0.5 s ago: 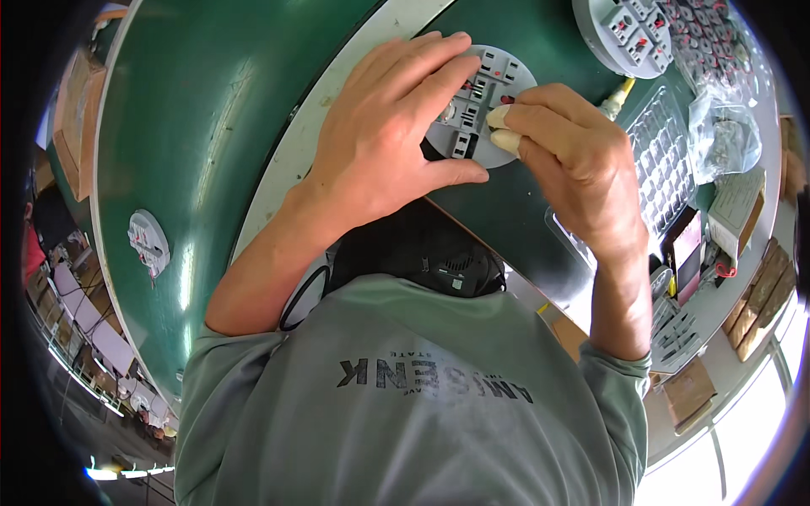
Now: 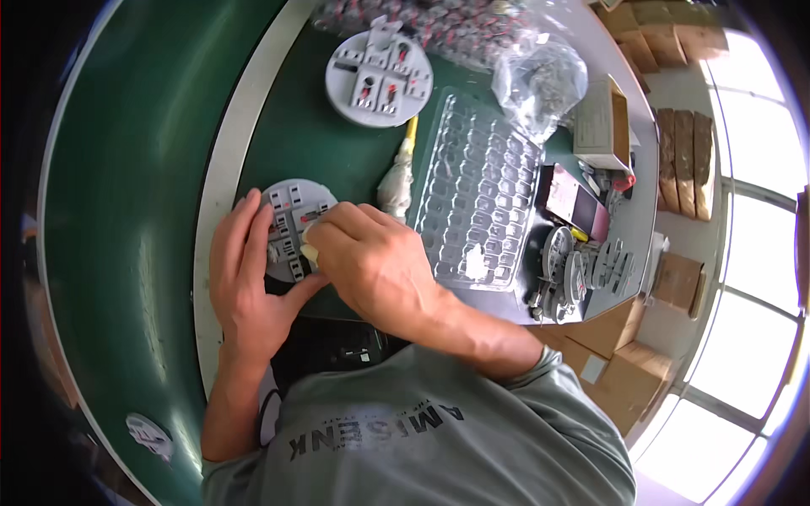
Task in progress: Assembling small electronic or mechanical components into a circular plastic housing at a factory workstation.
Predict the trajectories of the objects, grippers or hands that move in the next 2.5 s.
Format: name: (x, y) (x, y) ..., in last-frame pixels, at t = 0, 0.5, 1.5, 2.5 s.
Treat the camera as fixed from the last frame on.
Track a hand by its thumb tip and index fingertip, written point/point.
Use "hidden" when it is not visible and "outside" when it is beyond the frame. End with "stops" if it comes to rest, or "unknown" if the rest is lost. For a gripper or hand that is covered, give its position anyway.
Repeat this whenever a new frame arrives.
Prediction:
round gray plastic housing: (297, 229) (306, 241) (315, 266) (315, 260)
left hand: (317, 274)/(270, 208) (326, 279)/(273, 219) (322, 327)/(285, 246) (308, 322)/(303, 275)
right hand: (334, 251)/(323, 241) (336, 258)/(324, 246) (525, 42)/(532, 42) (548, 48)/(544, 42)

